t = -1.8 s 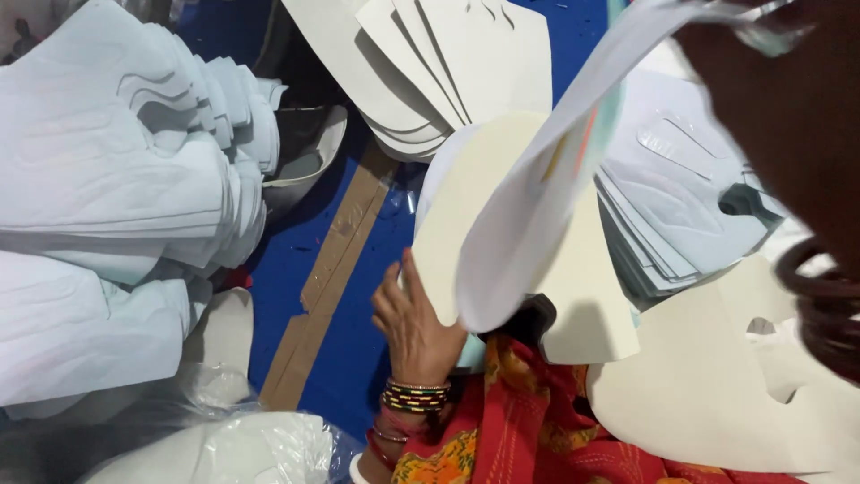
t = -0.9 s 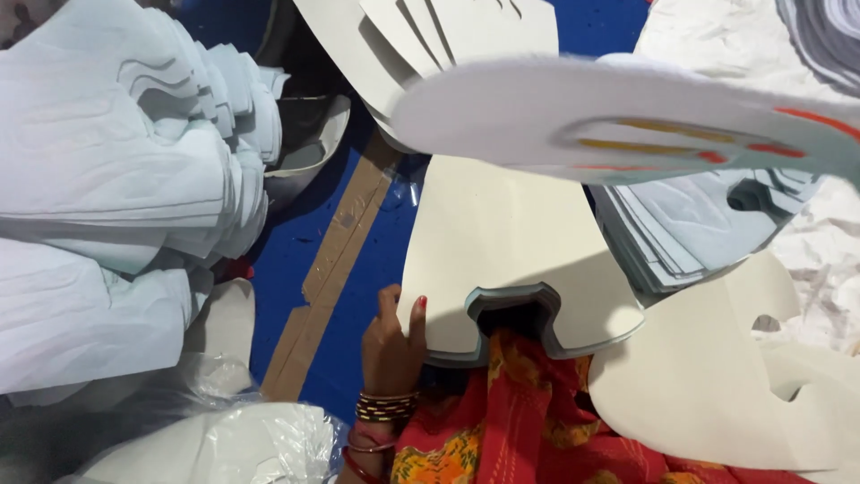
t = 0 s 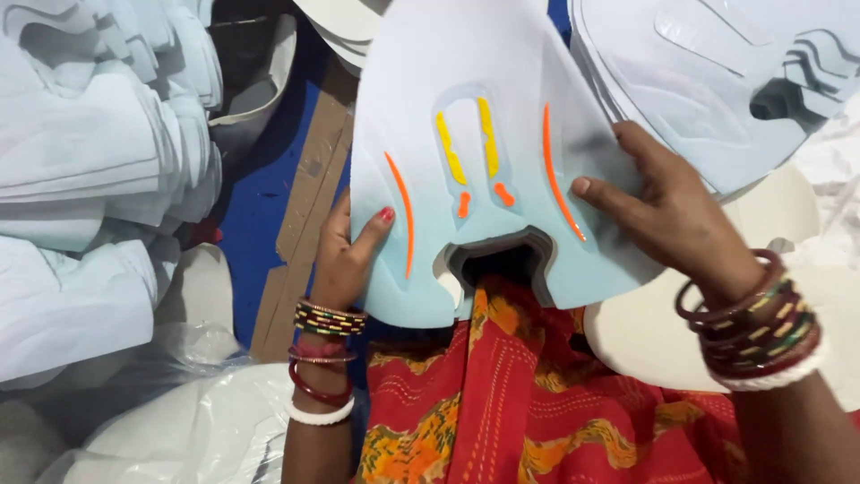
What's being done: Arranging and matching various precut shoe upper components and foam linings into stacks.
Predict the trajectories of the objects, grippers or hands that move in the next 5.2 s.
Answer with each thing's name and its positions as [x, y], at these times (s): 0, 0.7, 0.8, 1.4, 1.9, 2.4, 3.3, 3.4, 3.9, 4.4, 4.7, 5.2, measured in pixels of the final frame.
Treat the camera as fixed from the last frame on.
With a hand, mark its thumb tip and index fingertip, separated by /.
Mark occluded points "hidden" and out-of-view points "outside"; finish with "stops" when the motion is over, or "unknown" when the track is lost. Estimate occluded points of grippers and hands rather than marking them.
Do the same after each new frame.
white and teal shoe upper with orange and yellow stripes: [469, 141] [486, 148] [488, 149] [489, 152] [490, 156] [497, 159] [496, 158] [497, 157] [496, 155] [489, 162] [483, 160] [493, 164]
left hand: [389, 212]/[388, 188] [432, 215]/[407, 181] [432, 216]/[410, 181] [435, 218]/[410, 181] [436, 218]/[410, 186] [435, 215]/[376, 170] [518, 264]/[552, 226] [521, 263]/[551, 225] [555, 292]/[548, 224] [457, 239]/[439, 187] [400, 252]/[370, 222] [419, 252]/[376, 216]
right hand: [580, 190]/[595, 150] [580, 194]/[588, 166] [580, 196]/[587, 169] [578, 197]/[585, 171] [576, 201]/[589, 177] [579, 210]/[614, 174] [592, 272]/[594, 241] [591, 272]/[593, 242] [587, 272]/[602, 251] [595, 209]/[596, 195] [483, 202]/[472, 153] [485, 205]/[477, 155]

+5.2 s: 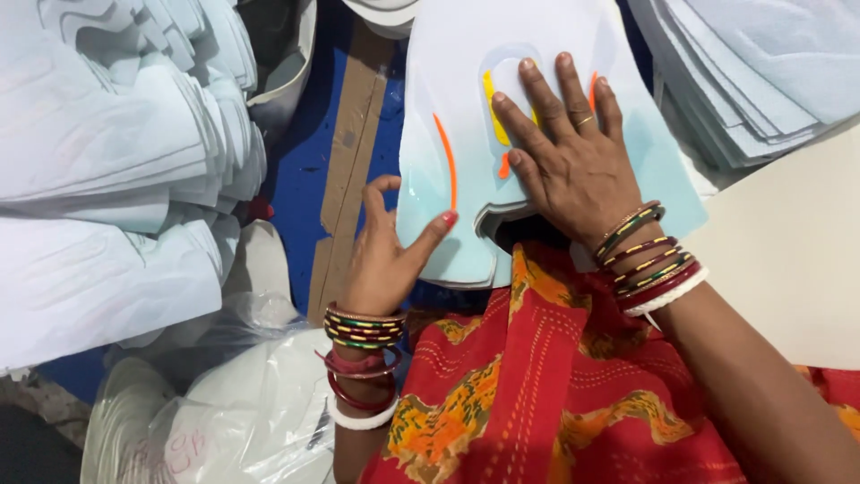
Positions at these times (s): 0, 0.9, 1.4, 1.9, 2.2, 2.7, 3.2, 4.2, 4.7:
white and teal shoe upper with orange and yellow stripes: [517, 105] [520, 102] [519, 106] [524, 107] [509, 149] stops
cream foam lining: [800, 255] [800, 255] [800, 255] [800, 255] [800, 255] [800, 255] [800, 255] [800, 255] outside
left hand: [440, 213]/[395, 177] [441, 255]/[432, 231] [452, 260]/[435, 234] [421, 281]/[406, 281] [471, 209]/[444, 142] [521, 228]/[484, 155] [517, 240]/[476, 175] [528, 227]/[451, 133] [381, 237]/[376, 218]
right hand: [511, 153]/[499, 96] [475, 219]/[501, 97] [475, 219]/[500, 100] [478, 222]/[500, 102] [475, 218]/[505, 96] [524, 222]/[496, 144] [452, 26]/outside [510, 147]/[500, 75] outside

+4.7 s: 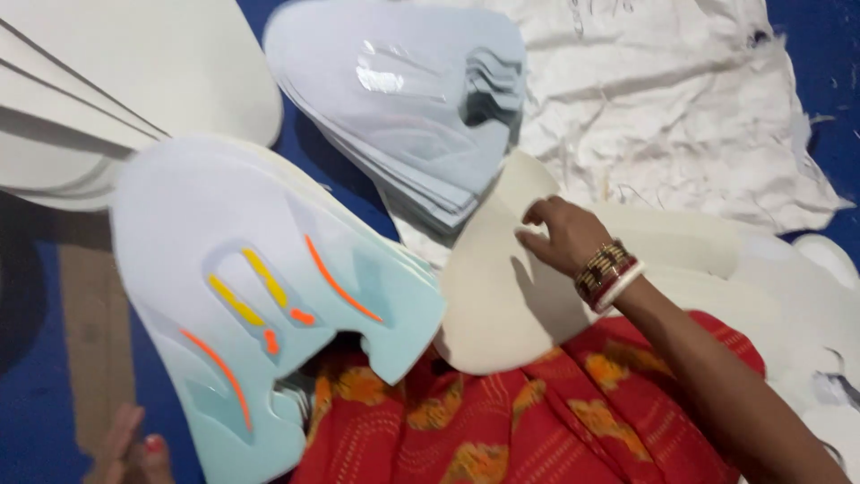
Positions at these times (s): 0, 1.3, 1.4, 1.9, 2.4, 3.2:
cream foam lining: [524, 276] [199, 328] [208, 322] [210, 299] [225, 302] [225, 302]
left hand: [157, 434]/[142, 415] [236, 401]/[130, 391] [271, 390]/[92, 381] [275, 383]/[106, 340] [241, 400]/[58, 399] [163, 421]/[63, 412]
right hand: [520, 235]/[533, 220] [350, 363]/[341, 237] [356, 362]/[329, 238] [324, 353]/[322, 211] [350, 143]/[356, 129] [353, 124]/[362, 122]

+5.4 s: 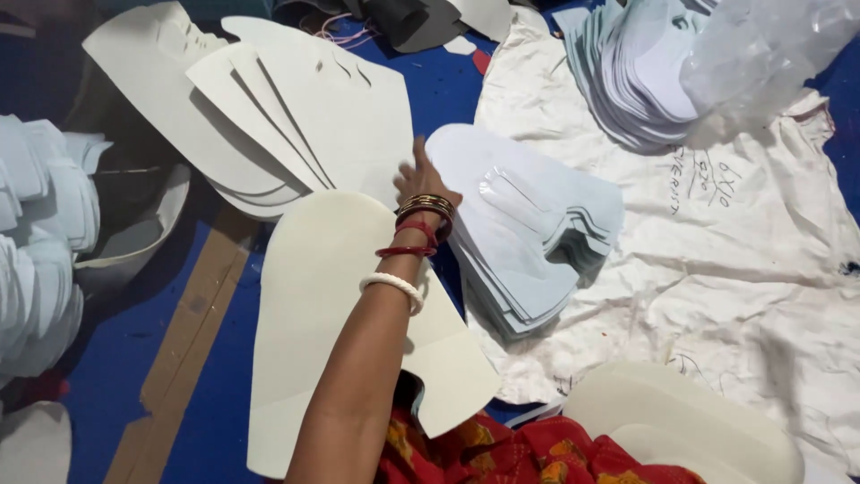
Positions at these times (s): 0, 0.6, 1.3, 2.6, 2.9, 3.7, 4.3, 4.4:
white and teal shoe upper with orange and yellow stripes: [517, 202] [404, 354] [597, 291] [340, 324] [341, 325] [342, 332] stops
left hand: [461, 198]/[417, 144] [251, 347]/[320, 327] [567, 337]/[594, 321] [279, 387]/[299, 354] stops

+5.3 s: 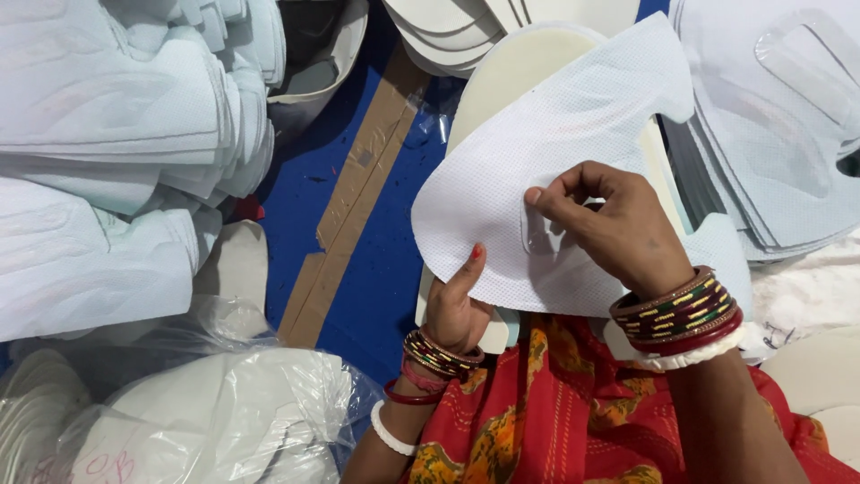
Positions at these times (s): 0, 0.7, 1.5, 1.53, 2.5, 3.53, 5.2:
white and teal shoe upper with orange and yellow stripes: [572, 199] [573, 204] [587, 212] [587, 214] [616, 229] [591, 178] hidden
small clear plastic film: [543, 211] [552, 213] [679, 223] [680, 223] hidden hidden hidden
left hand: [476, 248]/[490, 219] [479, 248]/[495, 224] [473, 239]/[484, 216] [473, 240]/[484, 215] [508, 264]/[513, 229] [521, 194]/[551, 173] [475, 247]/[392, 148]
right hand: [532, 197]/[544, 213] [548, 199]/[553, 209] [684, 203]/[690, 211] [685, 205]/[691, 212] [659, 210]/[666, 199] outside unknown

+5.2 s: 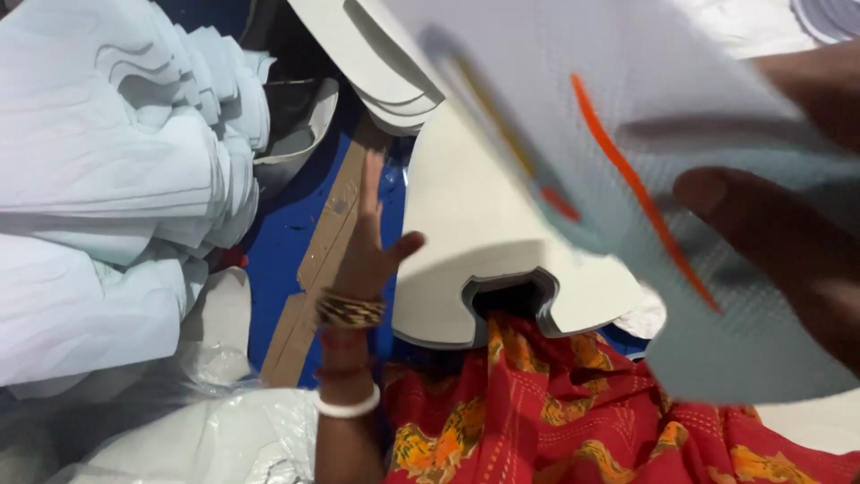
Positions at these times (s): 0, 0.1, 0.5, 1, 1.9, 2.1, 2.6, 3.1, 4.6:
white and teal shoe upper with orange and yellow stripes: hidden hidden [464, 189] [486, 189] [483, 203] [485, 203] [490, 207] [489, 208] [475, 210]
left hand: [429, 253]/[356, 179] [392, 254]/[368, 188] [382, 217]/[367, 176] [428, 246]/[411, 206] [450, 271]/[410, 216] [450, 270]/[412, 216] [457, 268]/[399, 205] [503, 295]/[539, 270] [526, 327]/[522, 273]

